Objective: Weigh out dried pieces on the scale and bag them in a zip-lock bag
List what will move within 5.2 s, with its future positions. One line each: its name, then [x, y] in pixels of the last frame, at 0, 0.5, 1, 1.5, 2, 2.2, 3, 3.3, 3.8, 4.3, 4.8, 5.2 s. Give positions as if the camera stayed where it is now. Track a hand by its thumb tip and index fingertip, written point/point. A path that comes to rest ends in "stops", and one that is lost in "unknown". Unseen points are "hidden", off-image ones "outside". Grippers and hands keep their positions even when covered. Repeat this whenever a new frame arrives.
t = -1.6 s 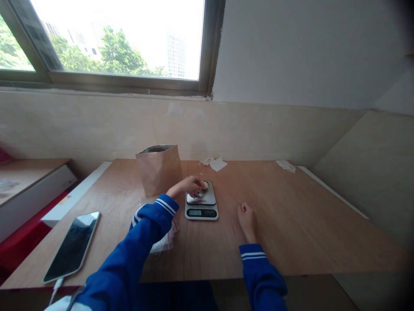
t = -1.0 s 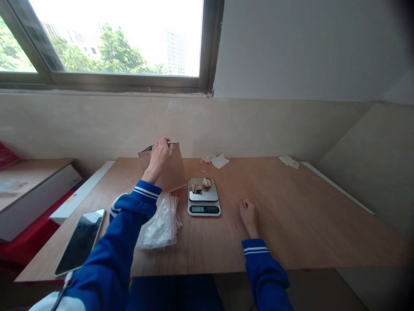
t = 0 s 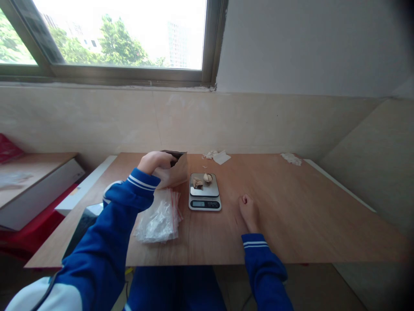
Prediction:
brown paper pouch: [171, 171] [168, 171] [165, 163] stops
clear zip-lock bag: hidden hidden hidden hidden hidden hidden hidden hidden hidden [168, 206] [187, 202] [181, 193]
tan and dark dried slices: hidden hidden [195, 153] [210, 188] stops
left hand: [166, 167]/[177, 164] [169, 160]/[179, 160] [193, 149]/[199, 147] [210, 183]/[214, 182] [195, 168]/[199, 168] [193, 168]/[196, 167] [181, 153]/[186, 152] [158, 139]/[157, 130] [173, 205]/[167, 214] [172, 201]/[171, 208] [176, 193]/[174, 205] [173, 186]/[174, 195]
right hand: [241, 198]/[245, 205] [241, 199]/[245, 205] [242, 199]/[244, 206] [241, 199]/[244, 205] [241, 199]/[243, 206] [240, 199]/[243, 206] [241, 199]/[244, 206] [240, 199]/[243, 206] [240, 199]/[243, 206] [237, 198]/[243, 208] [204, 201]/[206, 213] [209, 194]/[208, 183]

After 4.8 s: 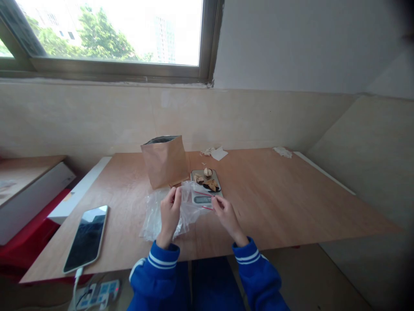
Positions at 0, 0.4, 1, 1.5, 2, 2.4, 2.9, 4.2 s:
clear zip-lock bag: [193, 198] [185, 190] [189, 192] [187, 192] [186, 198] [188, 193] [186, 191] [184, 189]
tan and dark dried slices: [211, 184] [211, 184] [207, 178] [194, 192] [192, 198] [190, 202] [189, 200] hidden
left hand: [182, 190]/[181, 202] [176, 184]/[178, 193] [180, 188]/[182, 197] [182, 188]/[183, 198] [178, 188]/[181, 197] [175, 187]/[179, 196] [175, 186]/[179, 194] [171, 185]/[176, 194]
right hand: [210, 196]/[212, 207] [212, 189]/[210, 178] [202, 181]/[202, 180] [192, 195]/[189, 187] [186, 196]/[188, 200] [199, 176]/[195, 173] [201, 184]/[195, 178] [206, 175]/[202, 170]

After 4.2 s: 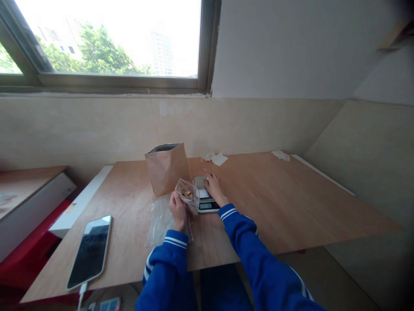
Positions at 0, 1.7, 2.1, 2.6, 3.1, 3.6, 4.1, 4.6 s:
clear zip-lock bag: [188, 196] [188, 201] [192, 201] [206, 201] [206, 206] [209, 209] stops
left hand: [175, 192]/[180, 201] [177, 199]/[184, 207] [180, 201]/[187, 203] [194, 196]/[196, 195] [190, 192]/[193, 198] [193, 197]/[194, 200] stops
right hand: [208, 181]/[204, 176] [193, 190]/[196, 186] [198, 198]/[196, 194] [222, 190]/[215, 191] [222, 196]/[216, 199] [227, 198]/[223, 197] stops

